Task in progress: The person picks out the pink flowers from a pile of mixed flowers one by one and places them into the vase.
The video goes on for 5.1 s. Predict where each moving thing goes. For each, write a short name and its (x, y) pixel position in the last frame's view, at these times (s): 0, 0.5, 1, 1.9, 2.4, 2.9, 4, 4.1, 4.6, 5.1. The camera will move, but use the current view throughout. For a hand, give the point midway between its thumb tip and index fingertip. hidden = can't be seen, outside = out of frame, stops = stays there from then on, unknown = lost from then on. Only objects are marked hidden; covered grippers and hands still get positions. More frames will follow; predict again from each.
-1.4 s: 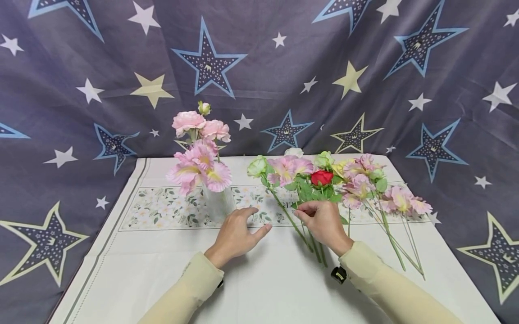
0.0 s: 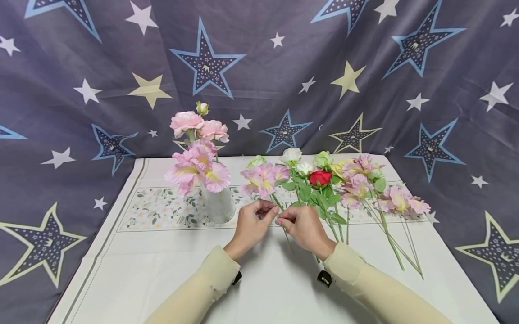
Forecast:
pink iris flower: (265, 178) (265, 181) (261, 173) (233, 138) (209, 121) (196, 118) (217, 149) (219, 156) stops
left hand: (270, 208) (270, 207) (262, 200) (230, 167) (210, 153) (196, 153) (212, 167) (212, 169) (226, 185) (240, 200)
right hand: (270, 220) (270, 219) (279, 211) (288, 207) (288, 206) (288, 207) stops

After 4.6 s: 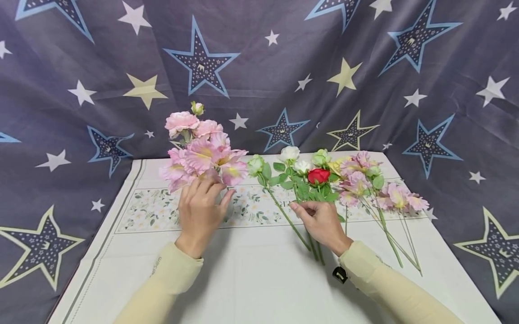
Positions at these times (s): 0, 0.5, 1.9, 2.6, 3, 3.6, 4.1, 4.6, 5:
pink iris flower: (354, 188) (354, 188) (354, 188) (354, 188) (354, 188) (353, 187) (349, 182) (344, 173) (337, 167)
left hand: (222, 185) (237, 200) (242, 213) (243, 214) stops
right hand: (286, 207) (289, 206) (308, 207) (349, 205) (367, 215) (372, 222) (369, 217) (356, 206) (344, 202)

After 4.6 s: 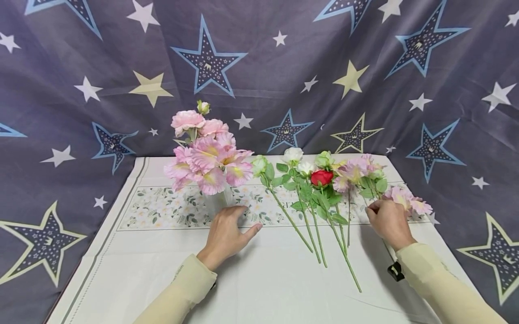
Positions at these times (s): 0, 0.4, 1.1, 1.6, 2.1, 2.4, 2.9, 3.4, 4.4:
pink iris flower: (349, 176) (342, 169) (322, 165) (307, 165) (294, 166) (286, 167) (272, 171) (269, 171) (269, 173)
left hand: (248, 217) (250, 217) (251, 219) (252, 219) (256, 218) (260, 216) (265, 213) (273, 207) (277, 208)
right hand: (359, 208) (348, 204) (324, 205) (309, 207) (297, 209) (289, 210) (280, 214) (276, 215) (277, 219)

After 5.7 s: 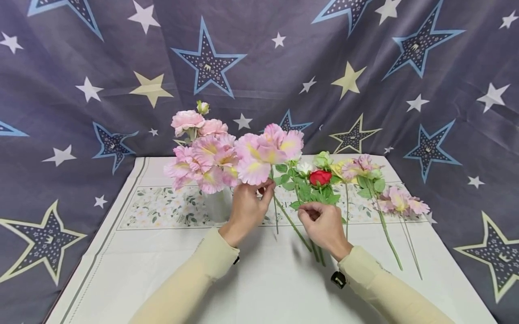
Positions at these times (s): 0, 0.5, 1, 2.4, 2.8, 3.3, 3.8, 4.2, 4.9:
pink iris flower: (268, 153) (246, 133) (226, 119) (181, 102) (194, 111) (204, 121) (209, 133) (198, 128) (208, 143)
left hand: (267, 185) (251, 164) (233, 152) (193, 137) (197, 150) (204, 156) (209, 153) (203, 147) (213, 164)

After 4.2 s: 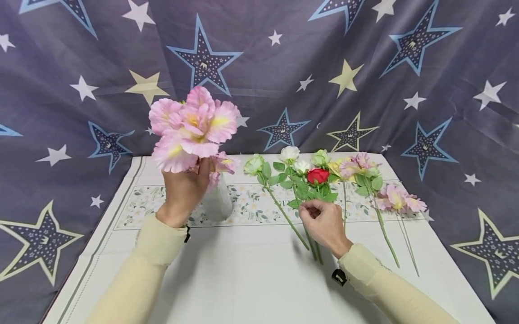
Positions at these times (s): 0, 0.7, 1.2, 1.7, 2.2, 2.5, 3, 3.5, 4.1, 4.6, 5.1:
pink iris flower: (194, 127) (204, 142) (212, 155) (204, 158) (211, 160) stops
left hand: (198, 146) (209, 163) (209, 172) (208, 169) (213, 177) (212, 184) (222, 198) (236, 204) (241, 211) stops
right hand: (293, 207) (291, 209) (290, 209) (290, 210) (291, 210) (294, 209) (298, 206) (306, 203) (319, 199) (338, 195) (358, 188)

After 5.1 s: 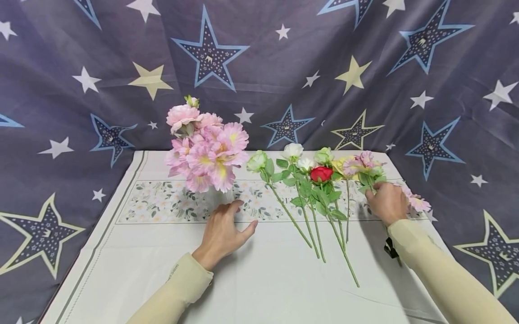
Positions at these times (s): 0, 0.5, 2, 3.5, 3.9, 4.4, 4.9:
pink iris flower: (362, 163) (362, 163) (357, 153) (335, 144) (325, 146) (311, 150) (294, 157)
left hand: (244, 212) (244, 212) (245, 212) (248, 209) (251, 210) (256, 210) (263, 208)
right hand: (362, 187) (370, 196) (364, 188) (327, 188) (315, 192) (302, 198) (286, 206)

